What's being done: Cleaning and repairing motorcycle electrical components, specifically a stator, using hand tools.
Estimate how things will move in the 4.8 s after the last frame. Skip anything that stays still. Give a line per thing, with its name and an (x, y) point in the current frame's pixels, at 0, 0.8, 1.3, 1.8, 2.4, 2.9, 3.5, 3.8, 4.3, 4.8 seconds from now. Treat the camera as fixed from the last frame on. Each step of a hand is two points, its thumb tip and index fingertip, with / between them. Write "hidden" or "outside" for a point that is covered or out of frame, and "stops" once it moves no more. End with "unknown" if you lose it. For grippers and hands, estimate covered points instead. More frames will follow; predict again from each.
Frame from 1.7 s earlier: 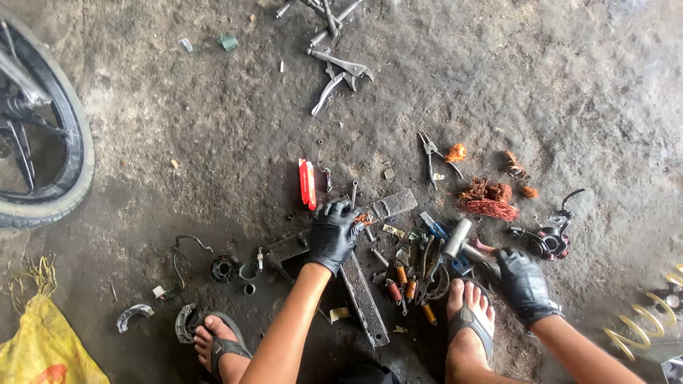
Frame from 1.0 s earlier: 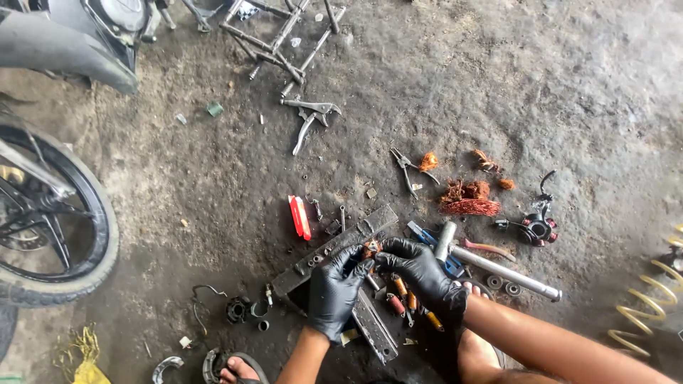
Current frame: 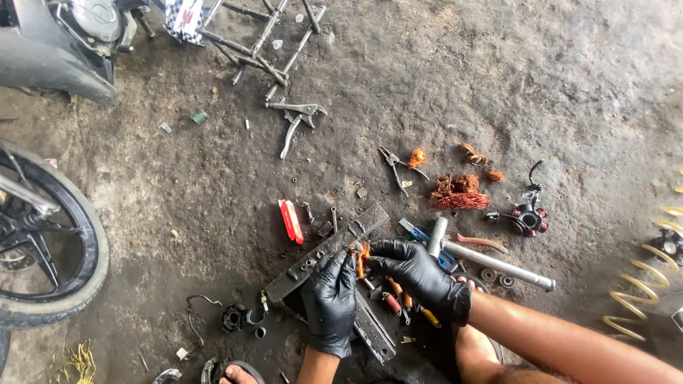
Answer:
small copper wire coil: (361, 254) (361, 256) (364, 260) (365, 255) (364, 256) (364, 257) (366, 267) (367, 270) (357, 254) (363, 262)
left hand: (349, 263)/(346, 252) (354, 264)/(352, 254) (352, 265)/(353, 259) (356, 264)/(352, 257) (359, 261)/(358, 256) (357, 263)/(356, 258) (355, 266)/(360, 272) (350, 272)/(361, 271) (353, 260)/(350, 253) (365, 264)/(366, 251)
right hand: (374, 264)/(368, 260) (369, 271)/(367, 267) (374, 272)/(373, 270) (371, 271)/(366, 263) (374, 269)/(369, 258) (377, 270)/(373, 259) (377, 276)/(379, 286) (380, 274)/(379, 281) (374, 251)/(375, 245) (374, 259)/(371, 254)

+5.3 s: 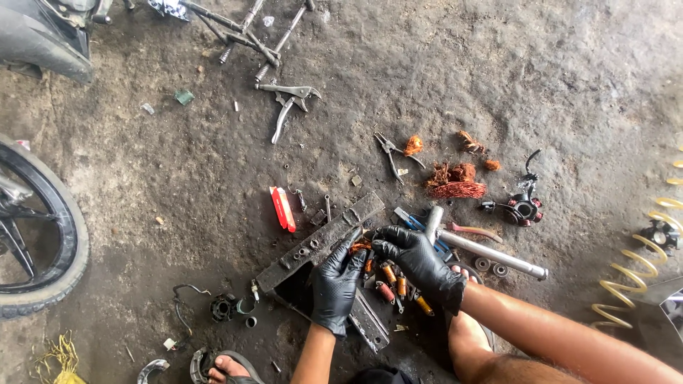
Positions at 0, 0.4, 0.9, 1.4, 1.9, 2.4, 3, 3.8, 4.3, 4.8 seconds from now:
small copper wire coil: (362, 249) (370, 248) (371, 250) (375, 253) (366, 255) (373, 244) (373, 245) (375, 245) (372, 247) (371, 256)
left hand: (363, 255)/(358, 232) (364, 252)/(363, 240) (365, 254)/(365, 241) (367, 256)/(363, 249) (356, 257)/(356, 253) (370, 259)/(372, 253) (372, 255)/(376, 252) (370, 255)/(376, 249) (366, 253)/(364, 244) (361, 252)/(360, 243)
right hand: (377, 246)/(371, 236) (390, 244)/(377, 244) (376, 257)/(370, 254) (375, 261)/(378, 277) (376, 262)/(371, 265) (375, 261)/(388, 257) (383, 276)/(386, 254) (377, 260)/(387, 259) (380, 259)/(378, 257) (384, 255)/(376, 253)

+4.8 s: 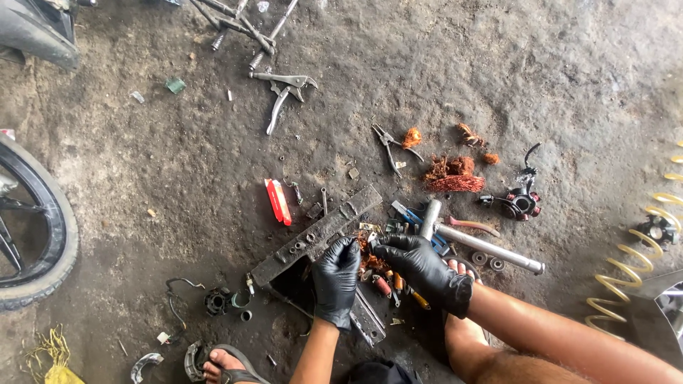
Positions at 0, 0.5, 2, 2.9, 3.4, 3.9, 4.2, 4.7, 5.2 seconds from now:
left hand: (357, 248)/(356, 239) (366, 253)/(363, 240) (371, 253)/(375, 244) (376, 261)/(386, 256) (361, 253)/(381, 255) (372, 254)/(377, 253) (375, 256)/(383, 253) (359, 247)/(373, 243) (374, 250)/(374, 244)
right hand: (381, 251)/(372, 249) (385, 249)/(377, 242) (383, 239)/(390, 242) (385, 251)/(379, 243) (389, 251)/(380, 245) (389, 246)/(384, 240) (391, 245)/(387, 239) (387, 241)/(381, 242) (388, 245)/(381, 242)

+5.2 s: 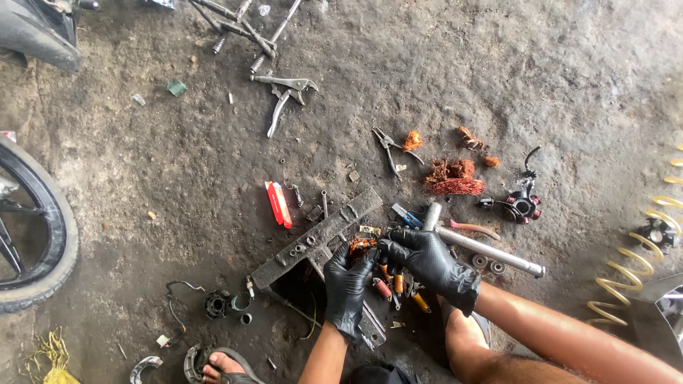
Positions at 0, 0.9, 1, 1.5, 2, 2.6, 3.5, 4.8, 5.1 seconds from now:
small copper wire coil: (362, 245) (366, 255) (366, 255) (364, 256) (362, 249) (354, 249) (350, 249) (334, 244) (338, 243)
left hand: (374, 252)/(374, 246) (362, 262)/(363, 246) (357, 260)/(359, 245) (360, 259)/(359, 248) (369, 255)/(368, 240) (368, 255)/(362, 234) (363, 257)/(361, 238) (329, 242)/(335, 223) (331, 243)/(353, 225)
right hand: (388, 247)/(381, 244) (391, 238)/(390, 253) (391, 243)/(397, 259) (392, 242)/(394, 258) (392, 246)/(387, 236) (386, 269)/(382, 241) (391, 251)/(383, 260) (378, 246)/(373, 235) (365, 264)/(358, 243)

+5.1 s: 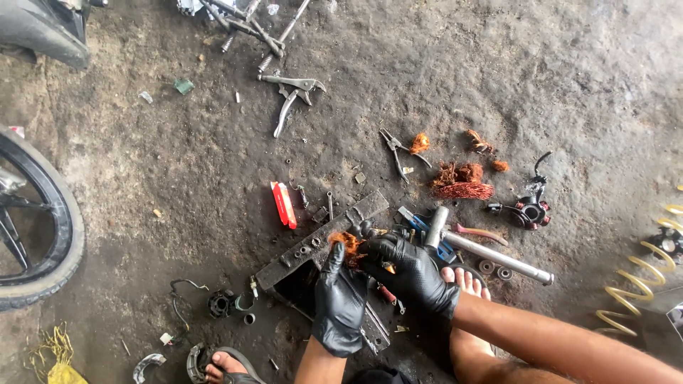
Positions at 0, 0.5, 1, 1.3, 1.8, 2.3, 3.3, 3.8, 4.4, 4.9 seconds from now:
small copper wire coil: (346, 245) (350, 245) (349, 250) (353, 249) (352, 249) (363, 265) (372, 282) (368, 264) stops
left hand: (338, 245)/(361, 227) (344, 249)/(362, 228) (333, 246)/(351, 231) (342, 243)/(356, 231) (342, 257)/(356, 227) (358, 257)/(367, 254) (372, 268)/(381, 266) (373, 270)/(374, 270) (376, 263)/(381, 272) (373, 268)/(372, 272)
right hand: (372, 266)/(365, 246) (363, 270)/(366, 250) (383, 249)/(382, 248) (393, 247)/(387, 240) (394, 251)/(386, 231) (377, 258)/(362, 234) (387, 263)/(381, 266) (384, 258)/(379, 251) (391, 251)/(386, 246) (393, 249)/(391, 243)

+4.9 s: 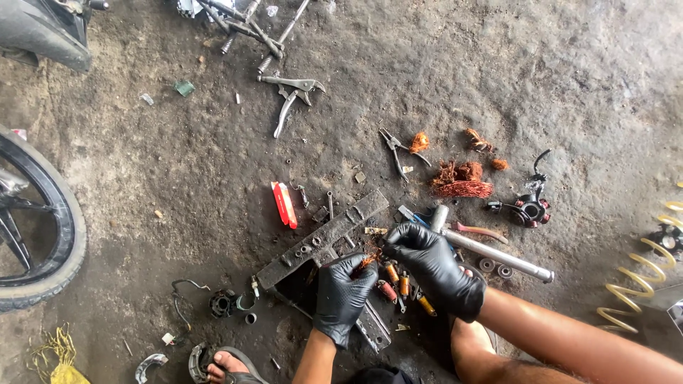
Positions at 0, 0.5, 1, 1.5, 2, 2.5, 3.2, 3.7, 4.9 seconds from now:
small copper wire coil: (367, 262) (365, 264) (371, 262) (360, 258) (350, 260) (357, 253) (372, 249) (374, 251) (384, 251)
left hand: (372, 268)/(371, 272) (371, 264)/(368, 259) (373, 262)/(374, 264) (365, 262)/(365, 255) (349, 254)/(352, 243) (340, 251)/(349, 243) (362, 267)/(362, 232) (360, 263)/(349, 226) (375, 265)/(376, 252)
right hand: (392, 248)/(390, 243) (388, 263)/(377, 250) (391, 252)/(387, 241) (396, 250)/(384, 244) (404, 248)/(377, 245) (375, 273)/(367, 229) (389, 242)/(384, 238) (379, 251)/(368, 236) (389, 244)/(380, 250)

